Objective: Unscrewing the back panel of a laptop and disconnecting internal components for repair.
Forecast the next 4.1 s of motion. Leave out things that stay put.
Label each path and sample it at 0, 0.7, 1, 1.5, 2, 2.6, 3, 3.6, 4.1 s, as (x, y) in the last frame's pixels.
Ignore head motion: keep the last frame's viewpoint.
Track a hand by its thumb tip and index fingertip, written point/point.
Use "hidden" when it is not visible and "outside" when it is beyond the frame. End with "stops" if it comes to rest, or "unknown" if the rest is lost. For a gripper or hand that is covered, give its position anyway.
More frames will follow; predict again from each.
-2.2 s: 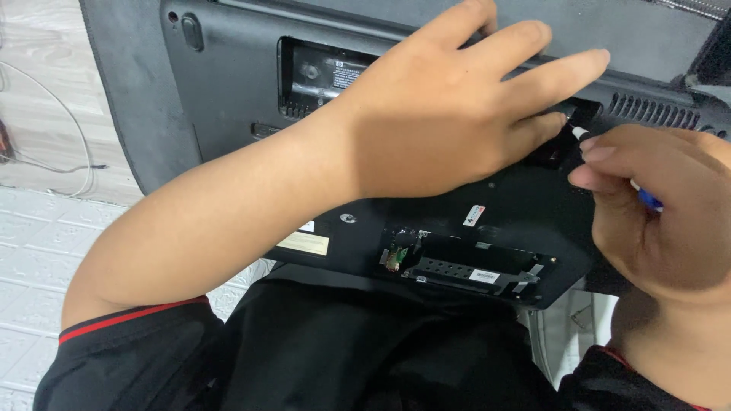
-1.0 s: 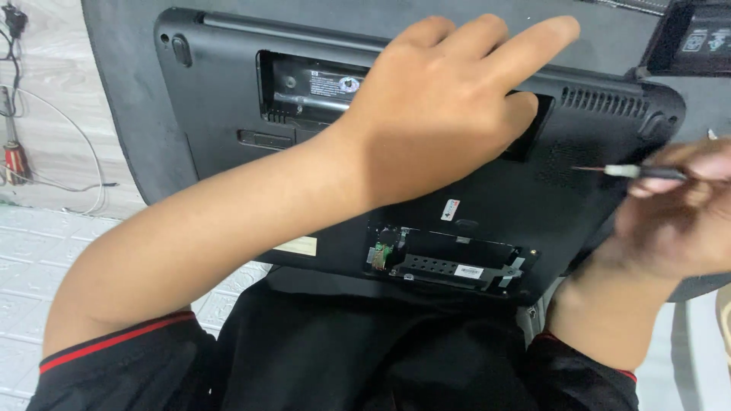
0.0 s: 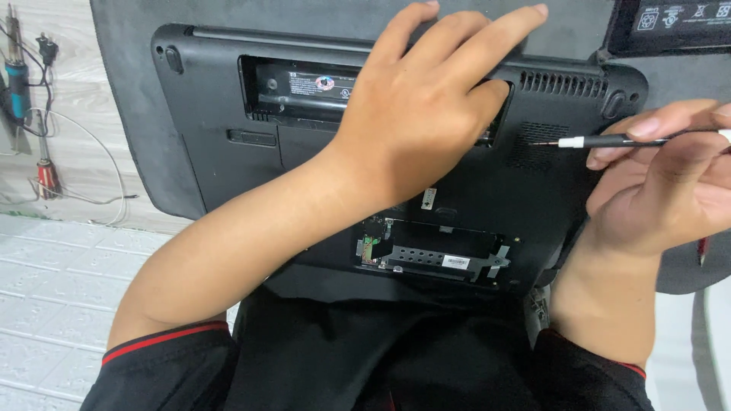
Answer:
left hand: (487, 70)/(465, 108) (467, 82)/(454, 115) (473, 75)/(460, 115) (438, 76)/(422, 112) (472, 115)/(476, 96) (462, 137)/(497, 86) (452, 159)/(491, 102) (446, 162)/(494, 97) (436, 166)/(488, 102)
right hand: (707, 138)/(703, 112) (698, 133)/(667, 126) (700, 137)/(686, 116) (701, 132)/(701, 116) (699, 129)/(704, 111) (696, 130)/(700, 115) (697, 131)/(700, 117) (702, 135)/(703, 113) (695, 136)/(671, 151)

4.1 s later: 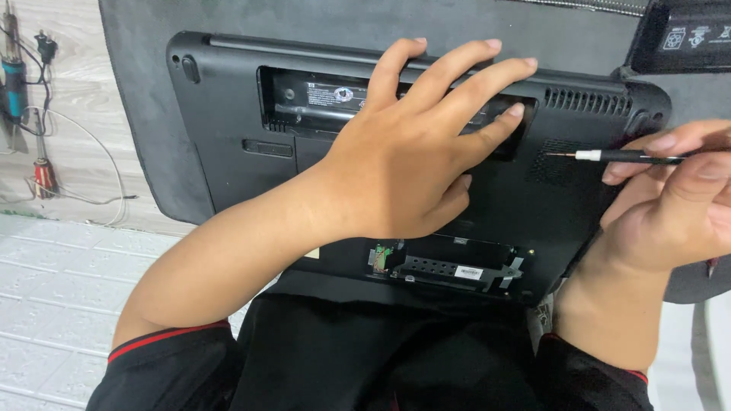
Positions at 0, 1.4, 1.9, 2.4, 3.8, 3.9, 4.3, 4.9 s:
precision screwdriver with blue cap: (645, 158) (642, 164) (640, 162) (635, 164) (636, 162) (635, 162) (648, 161) (633, 101)
left hand: (453, 179)/(509, 117) (458, 114)/(483, 118) (486, 89)/(471, 134) (473, 79)/(459, 125) (488, 79)/(465, 126) (487, 76)/(459, 130) (499, 106)/(472, 136) (449, 175)/(431, 172)
right hand: (716, 156)/(687, 168) (709, 165)/(676, 157) (710, 160)/(679, 152) (707, 165)/(671, 156) (703, 168)/(663, 153) (702, 167)/(662, 154) (723, 164)/(693, 151) (709, 64)/(715, 45)

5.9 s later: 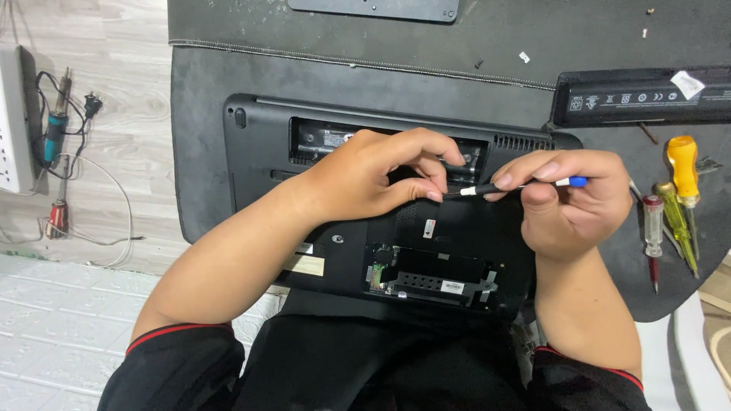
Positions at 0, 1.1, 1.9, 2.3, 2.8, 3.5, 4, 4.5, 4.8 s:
precision screwdriver with blue cap: (514, 187) (524, 168) (580, 150) (577, 142) (591, 153) (542, 198) (509, 198) (493, 181) (498, 177)
tiny screw: hidden hidden hidden hidden hidden (458, 178) (453, 169) (443, 143) (444, 140)
left hand: (440, 192)/(453, 160) (443, 156)/(454, 145) (438, 150)/(439, 143) (476, 145)/(454, 162) (473, 146)/(462, 150) (455, 167)/(459, 177) (451, 158)/(457, 163) (442, 139)/(444, 149) (435, 133)/(438, 142)
right hand: (533, 189)/(549, 171) (535, 177)/(559, 170) (618, 147)/(642, 138) (622, 131)/(638, 124) (637, 142)/(659, 124) (572, 209)/(597, 204) (517, 234)/(529, 230) (510, 197)/(494, 210) (499, 186)/(501, 182)

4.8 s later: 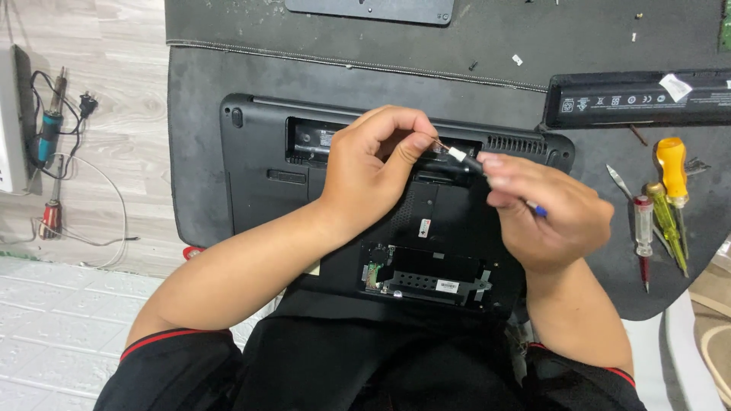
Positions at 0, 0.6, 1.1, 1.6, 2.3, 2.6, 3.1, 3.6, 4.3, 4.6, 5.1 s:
precision screwdriver with blue cap: (489, 176) (487, 160) (487, 163) (473, 166) (482, 171) (486, 170) (488, 172) (497, 173) (534, 218) (532, 237) (513, 257)
tiny screw: (435, 139) (430, 135) (430, 139) hidden hidden hidden hidden hidden (442, 217) (446, 216) hidden
left hand: (426, 132)/(430, 141) (420, 133)/(426, 134) (422, 133)/(425, 138) (400, 121)/(409, 142) (418, 140)/(422, 141) (423, 143)/(431, 137) (426, 151)/(432, 141) (419, 150)/(411, 140) (432, 236)/(435, 192) (432, 231)/(434, 200) (431, 221)/(434, 206)
right hand: (489, 185)/(491, 181) (495, 172)/(496, 148) (493, 172)/(494, 151) (481, 177)/(486, 160) (484, 190)/(487, 160) (490, 187)/(488, 159) (491, 188)/(491, 160) (505, 187)/(502, 161) (565, 234)/(570, 214) (565, 253)/(576, 252) (519, 269)/(544, 280)

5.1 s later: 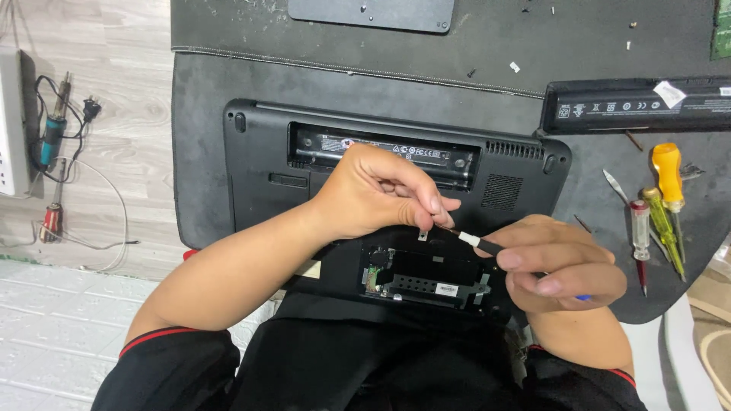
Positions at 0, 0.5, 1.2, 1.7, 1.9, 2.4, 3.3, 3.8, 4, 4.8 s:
precision screwdriver with blue cap: (512, 259) (511, 257) (488, 239) (474, 223) (484, 214) (507, 208) (534, 173) (533, 172) (533, 181) (502, 268)
left hand: (431, 223)/(434, 209) (431, 226)/(431, 212) (435, 205)/(427, 196) (437, 201)/(428, 180) (437, 187)/(430, 163) (422, 160)/(434, 138) (397, 213)/(408, 189) (406, 190)/(397, 191) (420, 188)/(414, 189) (435, 239)/(432, 232)
right hand: (518, 271)/(541, 281) (547, 288)/(535, 280) (498, 255)/(507, 268) (481, 248)/(479, 261) (487, 231)/(488, 247) (514, 227)/(527, 231) (556, 172)/(575, 160) (553, 171)/(573, 158) (551, 184)/(570, 173) (460, 247)/(462, 250)

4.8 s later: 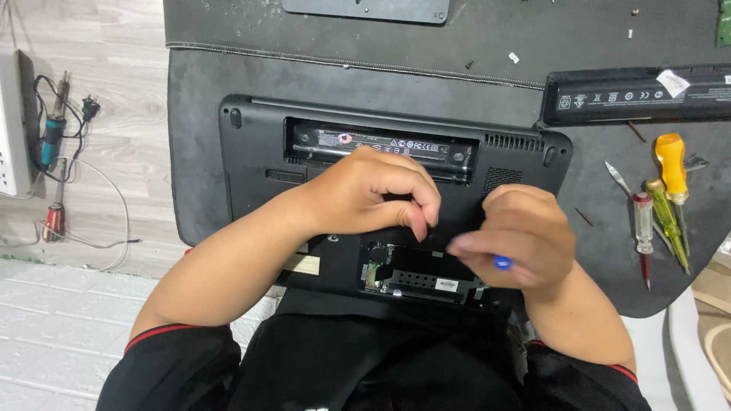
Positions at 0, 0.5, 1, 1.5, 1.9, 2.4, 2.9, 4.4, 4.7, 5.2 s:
precision screwdriver with blue cap: (501, 261) (470, 254) (494, 259) (491, 258) (486, 255) (490, 249) (556, 264) (492, 226) (490, 227) (497, 219)
tiny screw: hidden hidden (449, 218) (442, 214) (441, 212) (439, 209) (437, 206) (436, 181) (436, 181) (444, 173)
left hand: (433, 233)/(429, 226) (442, 226)/(436, 214) (444, 221)/(452, 214) (440, 219)/(446, 212) (434, 211)/(442, 207) (435, 209)/(440, 203) (431, 204)/(434, 200) (430, 179)/(437, 176) (430, 179)/(436, 176) (438, 173)/(441, 174)
right hand: (458, 241)/(461, 244) (452, 209)/(448, 209) (455, 217)/(461, 213) (449, 212)/(454, 212) (451, 206)/(448, 208) (453, 201)/(448, 203) (513, 252)/(475, 221) (473, 242)/(496, 257) (470, 243)/(493, 257) (477, 226)/(496, 244)

